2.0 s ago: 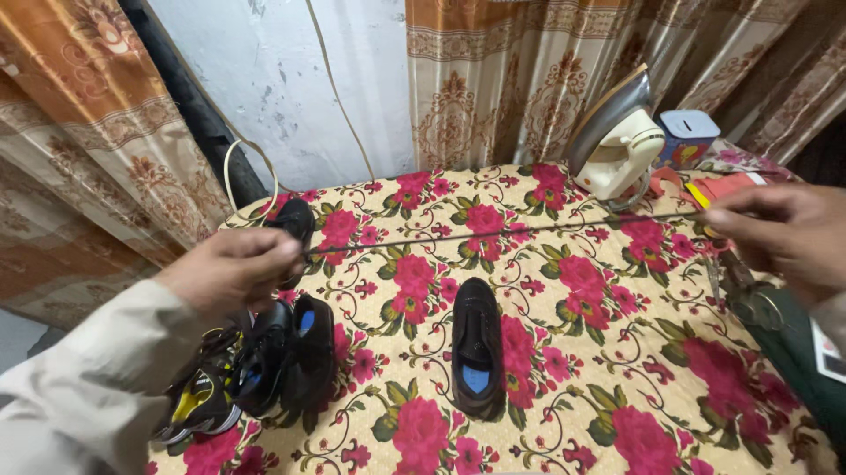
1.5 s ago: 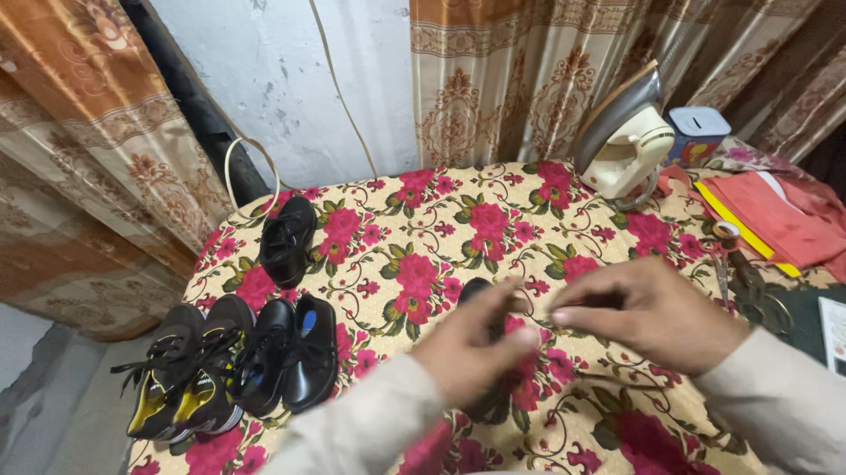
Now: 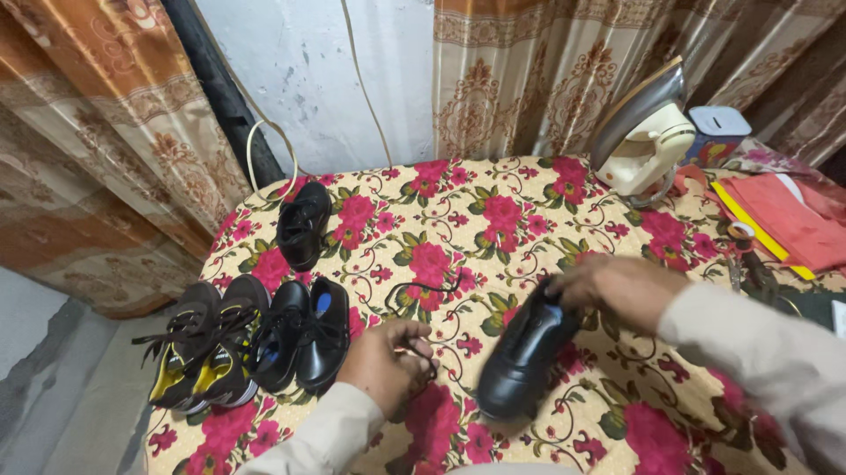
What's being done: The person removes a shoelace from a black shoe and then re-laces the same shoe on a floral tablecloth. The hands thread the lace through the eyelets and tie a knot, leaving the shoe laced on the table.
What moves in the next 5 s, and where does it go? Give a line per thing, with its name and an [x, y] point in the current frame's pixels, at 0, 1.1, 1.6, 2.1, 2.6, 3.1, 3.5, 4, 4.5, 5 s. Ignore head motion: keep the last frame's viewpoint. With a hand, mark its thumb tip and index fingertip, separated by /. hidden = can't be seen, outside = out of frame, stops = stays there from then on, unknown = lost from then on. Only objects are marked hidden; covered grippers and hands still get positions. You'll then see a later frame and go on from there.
black leather shoe with blue insole: [531, 348] [519, 315] [519, 315] [521, 316] [524, 321] [523, 323] [518, 325] [519, 325] [522, 322] [532, 328]
black shoelace: [403, 293] [430, 330] [428, 326] [431, 278] [426, 284] [426, 286] [423, 289] [422, 287] [546, 327] [594, 332]
left hand: [420, 362]/[430, 335] [433, 383]/[425, 350] [513, 380]/[506, 369] [497, 313]/[494, 317] [499, 308]/[494, 308] [500, 308]/[497, 308] [503, 311]/[498, 306] [507, 314]/[502, 298] [502, 326]/[515, 292] [578, 314]/[591, 285]
right hand: [593, 301]/[557, 305] [524, 375]/[518, 370] [512, 380]/[508, 371] [531, 329]/[526, 308] [523, 334]/[514, 315] [522, 329]/[513, 315] [517, 316]/[512, 301] [523, 319]/[525, 311] [648, 360]/[641, 361] [645, 351]/[648, 348]

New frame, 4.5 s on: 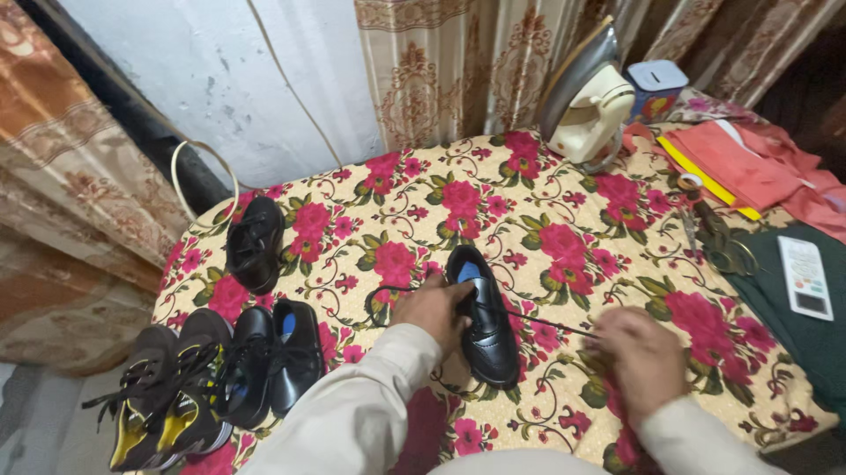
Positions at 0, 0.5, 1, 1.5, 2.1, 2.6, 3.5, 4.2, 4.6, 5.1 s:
black leather shoe with blue insole: [482, 317] [490, 324] [490, 324] [484, 315] [502, 312] [507, 309] [498, 313] [495, 314] [490, 310] [484, 316]
black shoelace: [509, 314] [549, 318] [403, 294] [398, 296] [407, 300] [408, 294] [414, 294] [409, 295] [408, 294] [403, 299]
left hand: [465, 323]/[472, 285] [531, 303]/[540, 271] [487, 317]/[475, 327] [493, 322]/[489, 319] [503, 321]/[505, 315] [498, 317]/[500, 311] [491, 327]/[491, 316] [482, 321]/[483, 316] [491, 316]/[489, 312] [489, 327]/[489, 320]
right hand: [608, 330]/[602, 332] [600, 328]/[602, 325] [514, 325]/[520, 319] [500, 330]/[512, 329] [522, 321]/[523, 325] [521, 324]/[519, 322] [508, 340]/[508, 325] [507, 343]/[507, 328] [498, 321]/[508, 328] [487, 319]/[519, 331]

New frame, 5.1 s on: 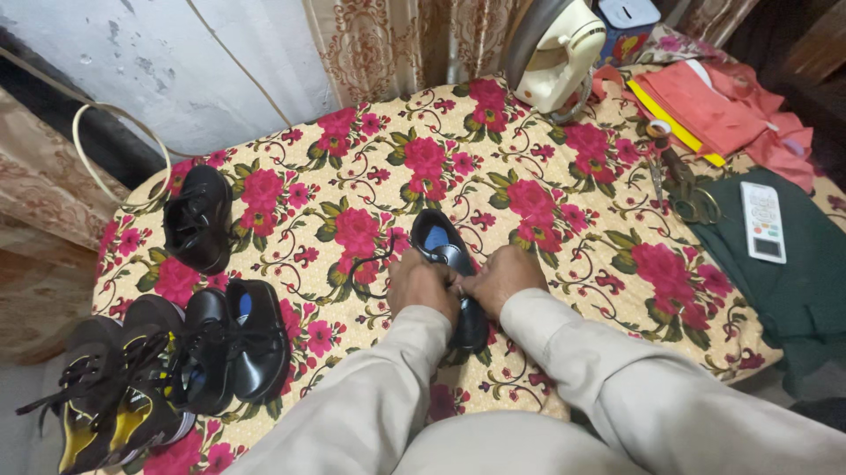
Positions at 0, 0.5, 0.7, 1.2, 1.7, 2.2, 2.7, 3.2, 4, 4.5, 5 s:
black leather shoe with blue insole: [452, 280] [479, 268] [484, 266] [482, 265] [461, 279] [452, 273] [454, 274] [456, 274] [456, 277] [461, 277] [456, 270]
black shoelace: [366, 267] [374, 267] [380, 262] [380, 261] [396, 262] [393, 254] [394, 253] [395, 255] [397, 252] [513, 284] [509, 298]
left hand: [460, 289]/[459, 281] [479, 274]/[481, 266] [495, 273]/[484, 255] [488, 265]/[486, 257] [465, 288]/[465, 277] [465, 288]/[459, 278] [466, 289]/[457, 273] [471, 283]/[462, 279] [467, 284]/[460, 282] [445, 304]/[457, 268] [466, 352]/[485, 327]
right hand: [457, 279]/[491, 289] [498, 273]/[501, 275] [507, 271]/[511, 268] [509, 277]/[512, 267] [485, 302]/[484, 288] [479, 307]/[483, 284] [480, 307]/[484, 285] [481, 307]/[485, 285] [488, 294]/[489, 286] [591, 276]/[588, 276] [644, 262]/[648, 271]

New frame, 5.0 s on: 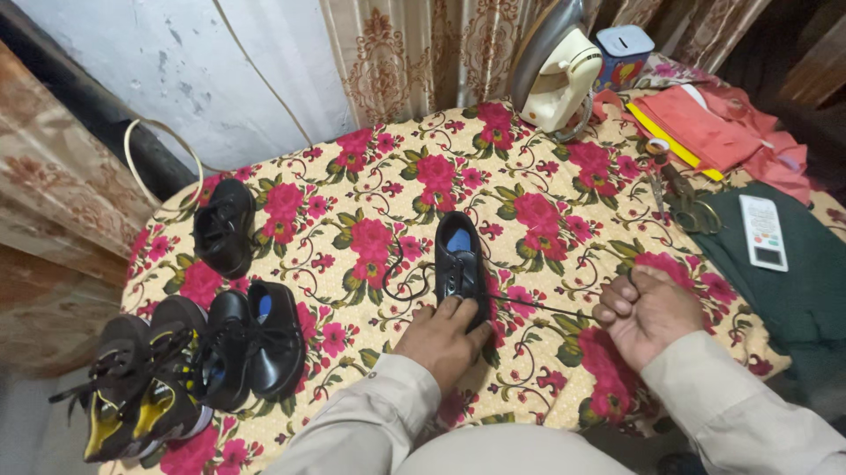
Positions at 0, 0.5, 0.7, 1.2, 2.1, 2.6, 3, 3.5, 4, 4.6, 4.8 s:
black leather shoe with blue insole: [460, 274] [452, 269] [444, 267] [442, 274] [444, 275] [444, 275] [451, 287] stops
black shoelace: [509, 301] [521, 300] [530, 292] [576, 274] [441, 316] [447, 343] [445, 330] [447, 320] [448, 318] [450, 306] [448, 302]
left hand: [468, 348]/[486, 326] [478, 340]/[485, 328] [476, 337]/[482, 325] [478, 352]/[486, 317] [436, 327]/[446, 325] [419, 318]/[422, 320] [435, 318]/[434, 318] [441, 318]/[437, 315] stops
right hand: [634, 266]/[636, 273] [639, 264]/[639, 273] [666, 257]/[672, 264] [757, 175]/[768, 186] [438, 328]/[449, 321] [459, 342]/[466, 325] [469, 322]/[465, 303] [459, 323]/[461, 304] [460, 324]/[461, 305] [461, 309]/[459, 304] [460, 307]/[459, 298]

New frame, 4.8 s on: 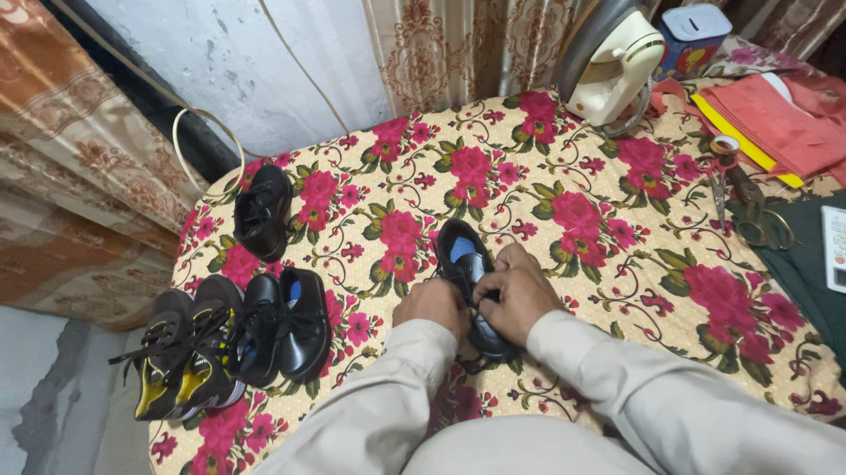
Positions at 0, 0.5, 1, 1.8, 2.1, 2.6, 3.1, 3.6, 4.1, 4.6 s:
black leather shoe with blue insole: [473, 288] [474, 289] [475, 289] [476, 283] [494, 275] [475, 294] [497, 285] [512, 307] [507, 303] [495, 299]
black shoelace: [471, 301] [468, 287] [469, 287] [469, 315] [495, 306] [505, 274] [535, 235] [514, 245] [479, 238] [420, 208]
left hand: [465, 312]/[460, 306] [464, 311]/[453, 303] [472, 314]/[457, 304] [475, 331]/[453, 313] [475, 323]/[460, 306] [465, 309]/[452, 295] [456, 298]/[461, 297] [510, 261]/[511, 274] [470, 209]/[479, 224] [367, 115]/[378, 129]
right hand: [483, 306]/[482, 297] [482, 308]/[474, 289] [484, 309]/[473, 297] [497, 285]/[488, 284] [515, 262]/[508, 262] [528, 257]/[519, 257] [567, 178]/[555, 192] [518, 222]/[512, 220] [521, 361]/[532, 289] [501, 361]/[524, 302]

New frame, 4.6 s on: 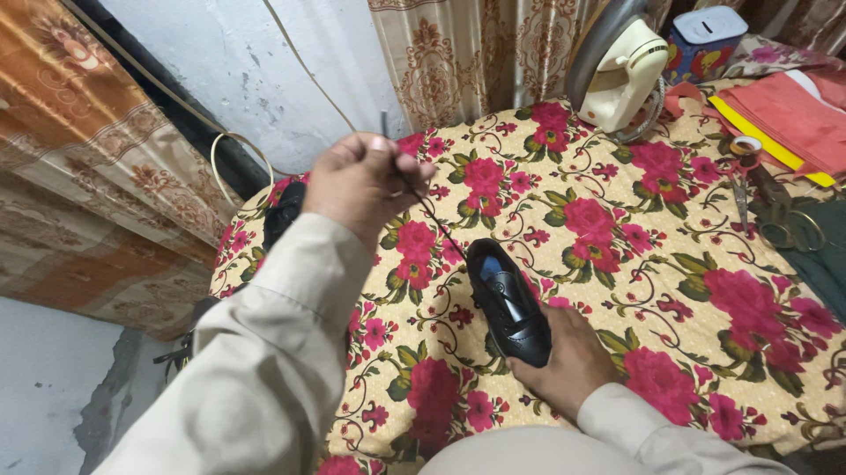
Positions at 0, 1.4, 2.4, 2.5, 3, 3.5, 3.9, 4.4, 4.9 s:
black shoelace: [430, 214] [521, 316] [522, 318] [521, 317] [520, 323] [518, 324] [519, 322] [518, 316] [528, 318]
left hand: [381, 132]/[391, 143] [517, 312]/[511, 316] [521, 319]/[515, 315] [520, 320]/[515, 315] [518, 321]/[513, 320] [517, 313]/[514, 315] [517, 317]/[516, 318] [521, 313]/[518, 314] [520, 320]/[520, 313]
right hand: [514, 364]/[538, 307] [529, 314]/[530, 317] [529, 320]/[532, 315] [529, 323]/[533, 315] [529, 330]/[532, 313] [528, 328]/[536, 307] [529, 327]/[528, 306] [528, 321]/[526, 306] [537, 313]/[538, 314]

